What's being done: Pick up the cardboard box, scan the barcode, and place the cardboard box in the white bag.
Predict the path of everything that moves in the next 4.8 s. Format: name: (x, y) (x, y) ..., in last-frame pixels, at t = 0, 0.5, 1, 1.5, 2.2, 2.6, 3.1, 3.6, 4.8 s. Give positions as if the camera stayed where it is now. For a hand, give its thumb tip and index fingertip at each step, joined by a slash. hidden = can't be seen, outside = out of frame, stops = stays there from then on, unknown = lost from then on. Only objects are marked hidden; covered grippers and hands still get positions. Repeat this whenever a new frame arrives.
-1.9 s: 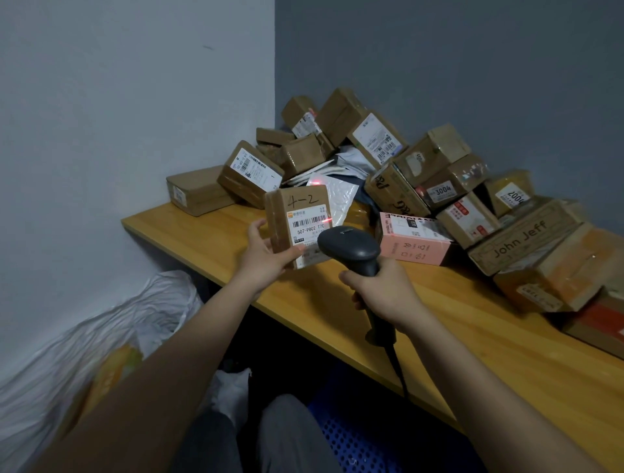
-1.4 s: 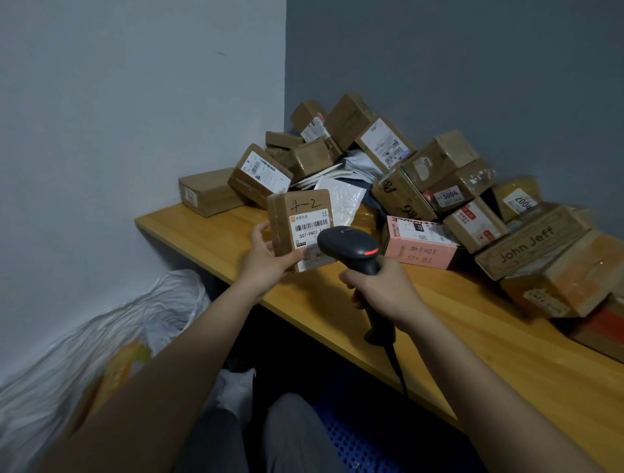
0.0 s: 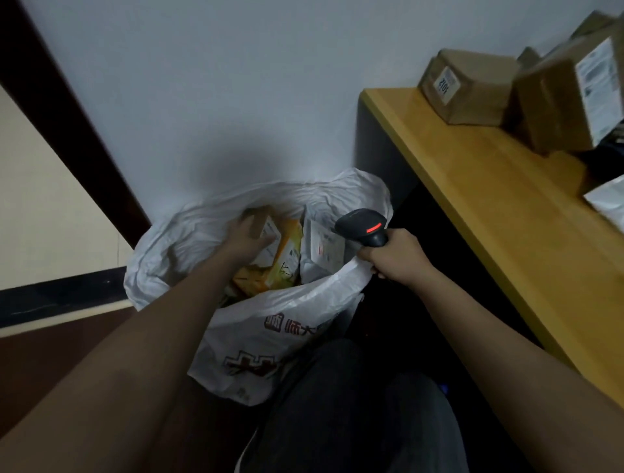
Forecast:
black handheld barcode scanner: (364, 229) (413, 230) outside outside outside outside outside outside outside
small cardboard box marked 4-2: (261, 237) (242, 239) stops
left hand: (281, 229)/(258, 219) (315, 218)/(319, 214) outside outside outside outside outside outside outside
right hand: (363, 253)/(367, 255) (404, 255)/(411, 262) outside outside outside outside outside outside outside

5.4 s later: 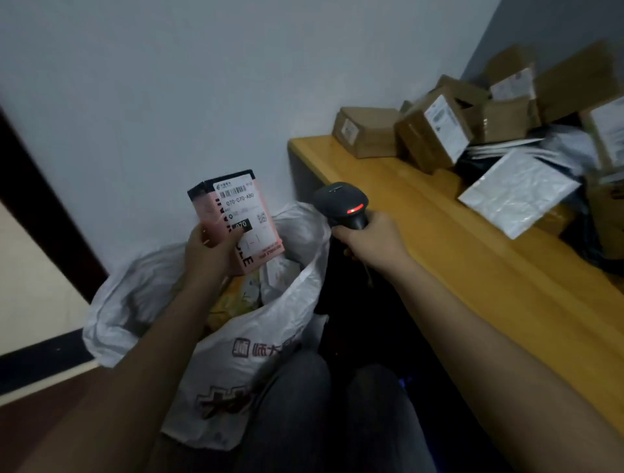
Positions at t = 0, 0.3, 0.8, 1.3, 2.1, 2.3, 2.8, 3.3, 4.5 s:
black handheld barcode scanner: (344, 206) (316, 231) (322, 234) (489, 205) outside outside outside outside (549, 251)
pink box with black ends: (237, 221) (225, 276) (257, 282) stops
long John Jeff cardboard box: outside outside outside outside outside outside outside (503, 272) (420, 253)
left hand: (240, 229)/(225, 221) (226, 271)/(210, 268) (249, 255)/(250, 249) (393, 199)/(396, 193) outside outside outside (521, 315)/(571, 288) (452, 241)/(403, 234)
right hand: (334, 230)/(343, 234) (313, 249)/(319, 253) (320, 252)/(327, 257) (467, 225)/(471, 230) outside outside outside outside (520, 264)/(528, 263)

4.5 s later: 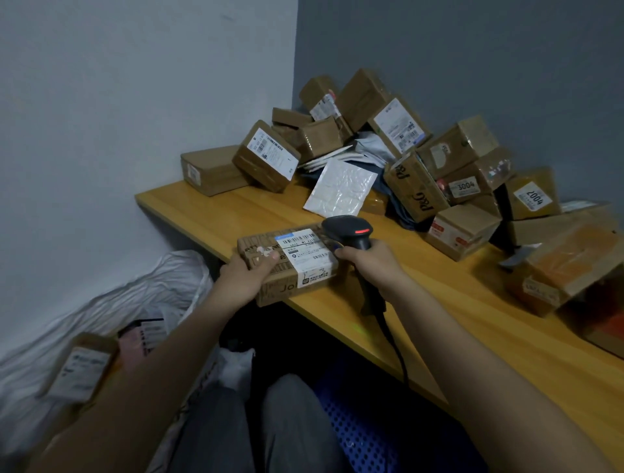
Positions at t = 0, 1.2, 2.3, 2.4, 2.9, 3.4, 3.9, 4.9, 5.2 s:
black handheld barcode scanner: (350, 234) (344, 280) (343, 278) (339, 276) (200, 261) (180, 297) (184, 294) (160, 321) (155, 337)
long John Jeff cardboard box: (291, 261) (290, 248) (290, 250) (286, 249) (99, 287) (110, 328) (156, 337) (139, 352) (139, 352)
large white woven bag: (112, 351) (112, 351) (112, 351) (112, 351) (112, 351) (112, 351) (63, 379) (78, 398) (78, 414)
left hand: (280, 248)/(256, 252) (280, 268)/(248, 221) (280, 269)/(249, 223) (276, 269)/(251, 227) (108, 317)/(71, 300) (117, 333)/(72, 340) (138, 344)/(121, 342) (145, 372)/(137, 369) (126, 389)/(119, 390)
right hand: (334, 250)/(341, 248) (328, 298)/(341, 310) (326, 295)/(339, 307) (323, 295)/(335, 304) (193, 284)/(208, 288) (180, 315)/(190, 316) (182, 312)/(194, 305) (151, 354)/(158, 338) (157, 370)/(153, 351)

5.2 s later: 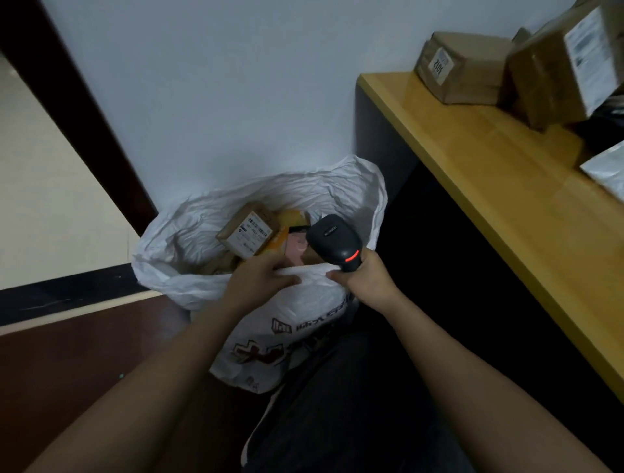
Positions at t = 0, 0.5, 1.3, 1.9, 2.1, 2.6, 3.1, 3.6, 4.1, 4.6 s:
black handheld barcode scanner: (337, 243) (365, 200) (471, 167) outside outside outside outside outside outside outside
large white woven bag: (261, 278) (273, 276) (409, 224) stops
left hand: (299, 277)/(292, 275) (314, 238)/(302, 243) (382, 188)/(369, 210) outside outside outside outside outside outside outside
right hand: (327, 276)/(332, 256) (349, 235)/(361, 214) (447, 205)/(463, 208) outside outside outside outside outside outside outside

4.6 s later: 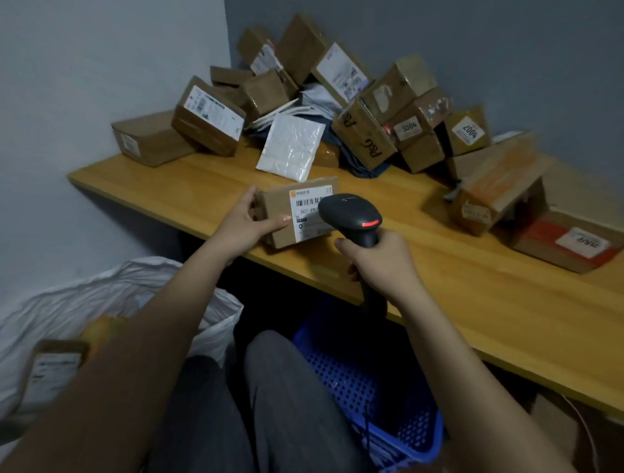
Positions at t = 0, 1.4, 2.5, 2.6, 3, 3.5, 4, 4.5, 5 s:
black handheld barcode scanner: (355, 220) (139, 253) (353, 120) (355, 121) (361, 125) (374, 124) (341, 128) (346, 135) (324, 130)
small cardboard box with red and white sticker: (299, 212) (62, 327) hidden hidden hidden hidden hidden hidden hidden
white padded mailer: (291, 146) (291, 146) (289, 142) (290, 144) (290, 144) (289, 142) (279, 178) (278, 160) (278, 181)
left hand: (292, 217)/(255, 180) (63, 320)/(24, 335) (309, 169)/(282, 146) (317, 174)/(284, 139) (302, 172)/(286, 149) (273, 155)/(273, 140) (252, 182)/(254, 166) (260, 180)/(256, 176) (252, 157)/(257, 148)
right hand: (338, 240)/(348, 250) (146, 275)/(154, 274) (344, 136)/(346, 144) (345, 138)/(348, 145) (352, 142)/(354, 148) (354, 139)/(359, 141) (313, 150)/(324, 142) (319, 149)/(334, 146) (305, 158)/(313, 145)

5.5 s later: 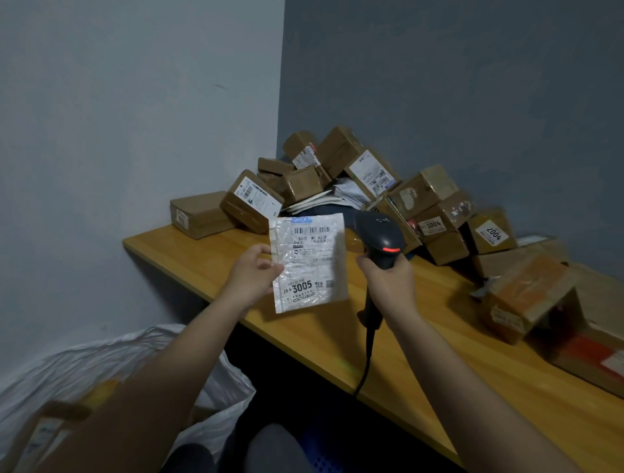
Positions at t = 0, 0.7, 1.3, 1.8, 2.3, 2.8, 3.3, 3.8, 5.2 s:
black handheld barcode scanner: (381, 241) (344, 268) (300, 264) (162, 326) (209, 319) (300, 239) (305, 189) (296, 196) (354, 317)
white padded mailer: (309, 261) (311, 264) (257, 265) (89, 376) (120, 424) hidden hidden hidden hidden
taped brown box with large white label: (253, 201) (253, 201) (253, 201) (253, 201) (253, 201) (253, 201) (256, 201) (261, 204) (300, 282)
left hand: (283, 263)/(281, 254) (287, 267)/(286, 258) (236, 271)/(232, 262) (66, 387)/(66, 380) (127, 363)/(131, 357) (226, 253)/(231, 249) (244, 199)/(227, 193) (252, 190)/(232, 190) (292, 310)/(273, 285)
right hand: (359, 258)/(366, 259) (326, 287)/(336, 295) (287, 289)/(296, 294) (165, 350)/(173, 348) (210, 342)/(215, 341) (292, 261)/(299, 263) (295, 203)/(299, 207) (286, 208)/(288, 210) (339, 338)/(346, 347)

